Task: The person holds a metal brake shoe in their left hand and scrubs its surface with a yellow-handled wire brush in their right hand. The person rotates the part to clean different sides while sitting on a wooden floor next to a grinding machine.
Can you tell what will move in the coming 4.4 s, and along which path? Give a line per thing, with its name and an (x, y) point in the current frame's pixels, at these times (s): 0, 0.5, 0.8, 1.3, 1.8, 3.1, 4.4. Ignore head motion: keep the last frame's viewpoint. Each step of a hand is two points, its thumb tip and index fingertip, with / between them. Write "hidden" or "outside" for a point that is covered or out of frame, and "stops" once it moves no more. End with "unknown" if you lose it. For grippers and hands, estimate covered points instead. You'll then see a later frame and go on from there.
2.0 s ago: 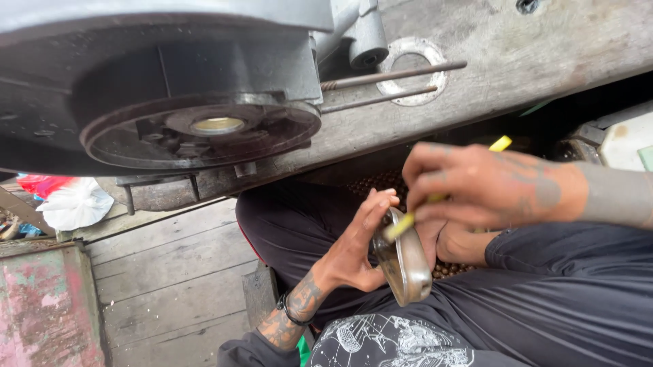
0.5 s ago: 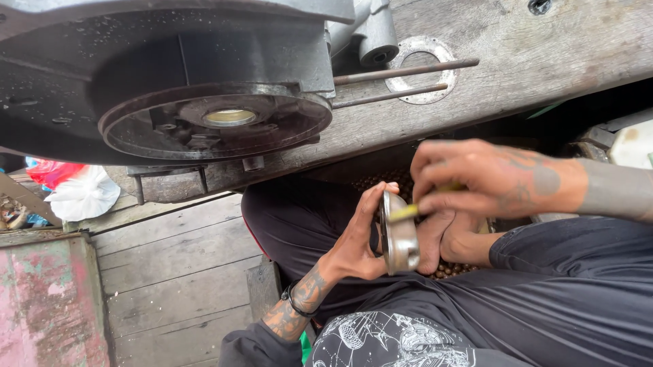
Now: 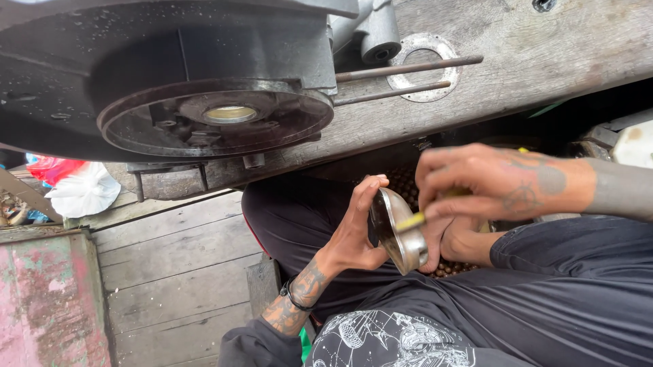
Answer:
metal cover with two holes (brake shoe): (398, 232) (397, 231) (398, 229) (399, 227) (399, 231) (380, 225) (384, 178)
yellow-handled wire brush: (418, 219) (421, 217) (419, 211) (415, 205) (422, 222) (410, 234) (407, 173)
left hand: (387, 241)/(380, 183) (392, 240)/(376, 183) (393, 241)/(376, 181) (396, 243)/(377, 177) (394, 244)/(379, 181) (347, 267)/(412, 196) (352, 189)/(394, 170)
right hand: (436, 221)/(435, 213) (437, 219)/(437, 212) (434, 210)/(433, 205) (430, 207)/(428, 202) (434, 222)/(441, 224) (436, 241)/(421, 229) (424, 171)/(427, 166)

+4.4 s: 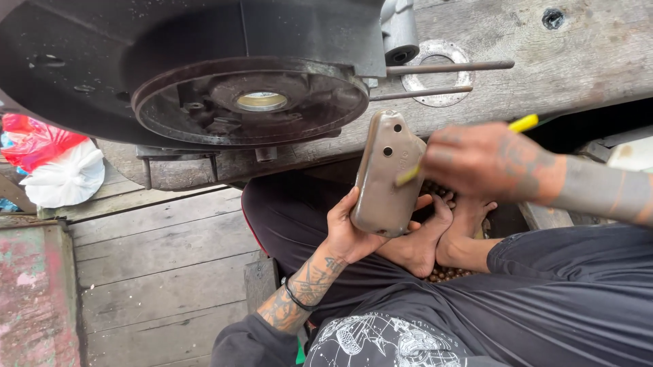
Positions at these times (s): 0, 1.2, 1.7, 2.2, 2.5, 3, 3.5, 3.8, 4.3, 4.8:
yellow-handled wire brush: (414, 172) (407, 195) (422, 155) (426, 153) (424, 161) (419, 173) (424, 159) stops
left hand: (357, 186)/(399, 169) (371, 217)/(402, 187) (369, 220)/(400, 179) (371, 221)/(401, 179) (370, 222)/(400, 178) (371, 222)/(401, 176) (371, 221)/(399, 174) stops
right hand: (431, 171)/(435, 166) (436, 198)/(425, 188) (439, 159)/(448, 148) (451, 158)/(454, 149) (452, 164)/(448, 153) (449, 175)/(445, 165) (452, 164)/(447, 152) (449, 162)/(453, 151) (455, 166)/(453, 155) (459, 166)/(454, 153)

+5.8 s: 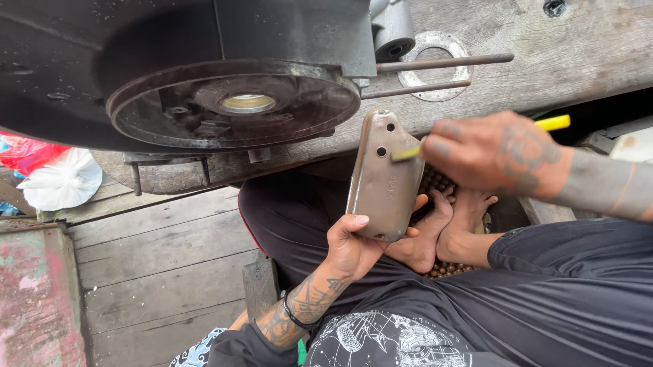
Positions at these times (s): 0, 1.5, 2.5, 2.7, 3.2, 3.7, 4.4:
yellow-handled wire brush: (415, 152) (413, 178) (420, 165) (419, 169) (416, 190) (427, 160) (434, 154)
right hand: (440, 153)/(440, 147) (436, 177)/(433, 170) (444, 172)/(445, 163) (450, 172)/(447, 160) (449, 191)/(440, 183) (455, 158)/(457, 150) (444, 159)/(456, 146)

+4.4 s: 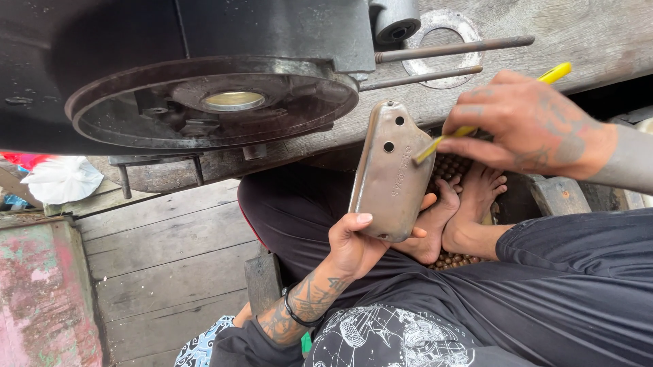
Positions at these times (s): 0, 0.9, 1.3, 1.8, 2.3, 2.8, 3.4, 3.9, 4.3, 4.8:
metal cover with two holes (brake shoe): (392, 173) (394, 174) (393, 174) (391, 173) (389, 169) (382, 167) stops
yellow-handled wire brush: (436, 144) (433, 130) (413, 191) (419, 151) (407, 199) (406, 198) (426, 165) (422, 188) (426, 180) (434, 151)
left hand: (367, 222)/(398, 168) (370, 224)/(403, 172) (372, 223)/(404, 184) (366, 221)/(403, 171) (348, 207)/(392, 174) (338, 200)/(380, 167) (334, 199)/(384, 161) (338, 201)/(380, 165) (335, 199)/(375, 166) (333, 199)/(379, 160)
right hand: (447, 150)/(459, 136) (445, 132)/(467, 123) (424, 192)/(445, 180) (435, 150)/(454, 140) (419, 196)/(434, 190) (424, 193)/(423, 187) (439, 161)/(439, 153) (442, 183)/(437, 178) (439, 183)/(445, 169) (449, 148)/(448, 136)

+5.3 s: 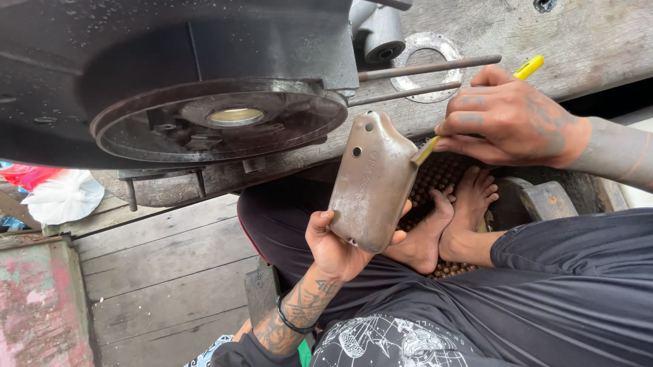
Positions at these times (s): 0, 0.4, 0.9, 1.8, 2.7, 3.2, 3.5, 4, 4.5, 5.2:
metal cover with two holes (brake shoe): (372, 182) (374, 182) (384, 187) (406, 202) (398, 188) (401, 183) (402, 186) (396, 186) (391, 186) (400, 191)
yellow-handled wire brush: (432, 144) (421, 146) (415, 147) (434, 154) (415, 164) (391, 213) (425, 141) (417, 151) (421, 135) (415, 143)
left hand: (330, 215)/(373, 175) (335, 219)/(375, 175) (361, 241)/(381, 189) (382, 256)/(389, 243) (395, 241)/(394, 223) (403, 241)/(400, 226) (402, 237)/(388, 241) (399, 240)/(395, 225) (396, 241)/(391, 224) (417, 251)/(403, 240)
right hand: (442, 147)/(447, 136) (434, 150)/(445, 153) (426, 150)/(440, 163) (450, 154)/(451, 160) (433, 165)/(441, 157) (419, 217)/(417, 206) (438, 140)/(455, 129) (432, 147)/(448, 142) (434, 136)/(456, 126) (453, 153)/(447, 140)

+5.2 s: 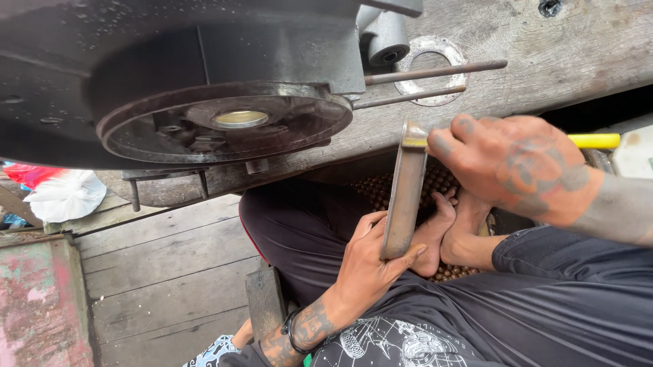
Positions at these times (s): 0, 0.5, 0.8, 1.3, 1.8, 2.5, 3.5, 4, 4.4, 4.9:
yellow-handled wire brush: (422, 144) (414, 170) (412, 180) (415, 174) (410, 191) (409, 188) (397, 199) (420, 154) (430, 148) (429, 171)
left hand: (422, 252)/(408, 241) (423, 258)/(409, 232) (422, 256)/(408, 233) (423, 256)/(407, 229) (420, 255)/(407, 226) (421, 258)/(408, 242) (419, 255)/(410, 230) (421, 251)/(409, 244) (419, 250)/(411, 240) (416, 249)/(409, 234)
right hand: (460, 155)/(455, 142) (446, 178)/(445, 166) (451, 189)/(447, 181) (439, 184)/(446, 166) (454, 184)/(443, 181) (445, 189)/(430, 179) (430, 188)/(424, 191) (449, 159)/(439, 140) (443, 148)/(459, 136) (459, 179)/(456, 161)

